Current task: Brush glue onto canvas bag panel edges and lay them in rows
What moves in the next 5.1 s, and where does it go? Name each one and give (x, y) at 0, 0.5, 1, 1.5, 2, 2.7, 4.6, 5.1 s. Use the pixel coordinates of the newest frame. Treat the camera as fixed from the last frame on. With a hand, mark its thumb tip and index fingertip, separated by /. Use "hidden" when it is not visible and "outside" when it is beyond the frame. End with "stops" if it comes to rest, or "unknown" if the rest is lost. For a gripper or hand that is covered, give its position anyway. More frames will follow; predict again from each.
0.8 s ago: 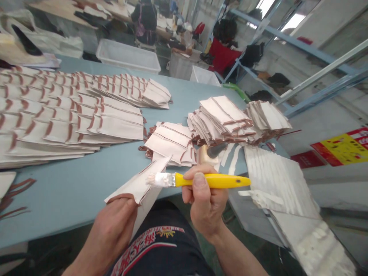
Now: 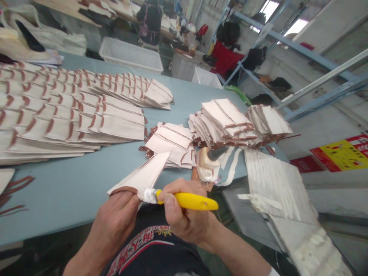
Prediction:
yellow-handled glue brush: (177, 199) (184, 173) (172, 171) (164, 196) (197, 186) (187, 202) (141, 179) (170, 177)
cream canvas bag panel with brown trim: (140, 182) (148, 187) (152, 200) (140, 203) (143, 195) (130, 186) outside outside
left hand: (131, 199)/(144, 204) (135, 183)/(138, 190) (137, 193)/(143, 187) (133, 203)/(131, 186) (125, 203)/(127, 209) (132, 214)/(140, 220) outside outside
right hand: (167, 195)/(161, 206) (186, 162)/(174, 175) (174, 172)/(162, 179) (152, 194)/(143, 197) (192, 183)/(179, 185) (168, 198)/(161, 210) (128, 171)/(137, 181) (163, 170)/(166, 178)

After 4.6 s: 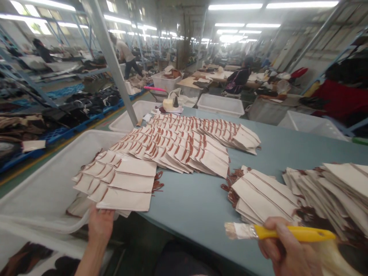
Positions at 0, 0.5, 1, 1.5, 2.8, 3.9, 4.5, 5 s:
yellow-handled glue brush: (278, 232) (305, 250) outside outside (289, 233) outside outside outside
cream canvas bag panel with brown trim: (128, 186) (128, 184) hidden hidden (185, 183) stops
cream canvas bag panel with brown trim: (265, 196) (265, 196) (265, 196) (264, 185) (260, 229) (261, 223) (268, 227) (287, 240)
left hand: (106, 195)/(109, 194) (120, 191)/(116, 190) unknown
right hand: (269, 217)/(263, 229) (296, 234)/(290, 245) outside outside (276, 222)/(265, 213) outside/(337, 269) outside outside/(353, 257)

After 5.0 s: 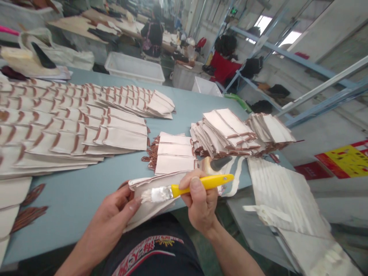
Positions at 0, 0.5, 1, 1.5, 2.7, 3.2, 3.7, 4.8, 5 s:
yellow-handled glue brush: (187, 187) (178, 193) (186, 226) (212, 237) hidden (178, 169) (197, 168) (179, 224) (181, 218)
cream canvas bag panel with brown trim: (154, 199) (152, 217) (152, 221) (152, 216) (128, 205) (157, 212) (155, 210) (147, 205) (144, 204)
left hand: (149, 198)/(149, 195) (147, 215)/(149, 205) (142, 212)/(147, 207) (136, 216)/(138, 232) (133, 226)/(136, 241) (141, 216)/(143, 211) (144, 227)/(147, 237) (137, 220)/(140, 225) (142, 213)/(142, 212)
right hand: (191, 175)/(178, 191) (170, 195)/(160, 205) (175, 234)/(163, 231) (194, 245)/(182, 238) unknown

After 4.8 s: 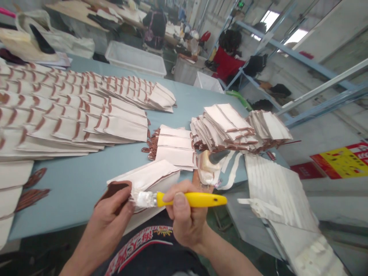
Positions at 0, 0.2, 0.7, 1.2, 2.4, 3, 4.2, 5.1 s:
yellow-handled glue brush: (178, 199) (180, 193) (195, 186) (175, 164) (198, 156) (183, 183) (195, 188) (183, 186)
cream canvas bag panel with brown trim: (147, 188) (144, 186) (154, 203) (156, 206) (157, 196) (145, 186) (159, 208) (150, 203)
left hand: (138, 199)/(140, 205) (143, 192)/(142, 193) (143, 189)/(147, 188) (144, 194)/(147, 187) (144, 202)/(152, 199) (146, 196)/(145, 207) (147, 190)/(152, 190) (145, 194)/(151, 189)
right hand: (170, 196)/(158, 204) (179, 184)/(167, 197) (177, 180)/(165, 183) (172, 165)/(162, 173) (187, 150)/(177, 152) (169, 187)/(159, 197) (179, 185)/(168, 191) (174, 182)/(166, 191)

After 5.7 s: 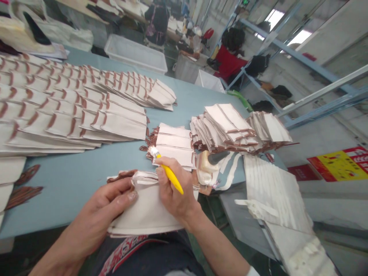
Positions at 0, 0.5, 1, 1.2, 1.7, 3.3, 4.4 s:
yellow-handled glue brush: (167, 170) (187, 153) (183, 194) (189, 196) (175, 215) (176, 192) (196, 197)
cream canvas bag panel with brown trim: (148, 204) (162, 185) (137, 202) (141, 193) (142, 190) (146, 207) (153, 201)
left hand: (143, 190)/(150, 184) (142, 208)/(150, 207) (138, 205)/(142, 212) (132, 207)/(132, 223) (128, 202)/(133, 217) (143, 210)/(148, 194) (141, 205)/(147, 185)
right hand: (163, 169)/(154, 164) (183, 148)/(176, 149) (177, 194)/(166, 199) (179, 196)/(164, 200) (166, 205)/(152, 209) (165, 188)/(155, 190) (184, 197)/(175, 203)

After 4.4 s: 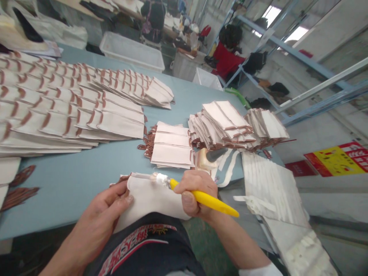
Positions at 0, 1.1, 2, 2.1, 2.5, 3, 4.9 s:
yellow-handled glue brush: (193, 193) (183, 169) (175, 171) (173, 170) (168, 169) (167, 170) hidden
cream canvas bag panel with brown trim: (151, 199) (150, 188) (122, 190) (123, 193) (125, 193) (129, 193) outside
left hand: (139, 203)/(144, 183) (130, 191)/(140, 191) (99, 225)/(102, 216) (91, 221)/(95, 216) unknown
right hand: (180, 194)/(172, 200) (179, 167)/(171, 163) (171, 169)/(167, 168) (169, 166)/(165, 167) (164, 165)/(161, 168) (160, 166)/(161, 168) unknown

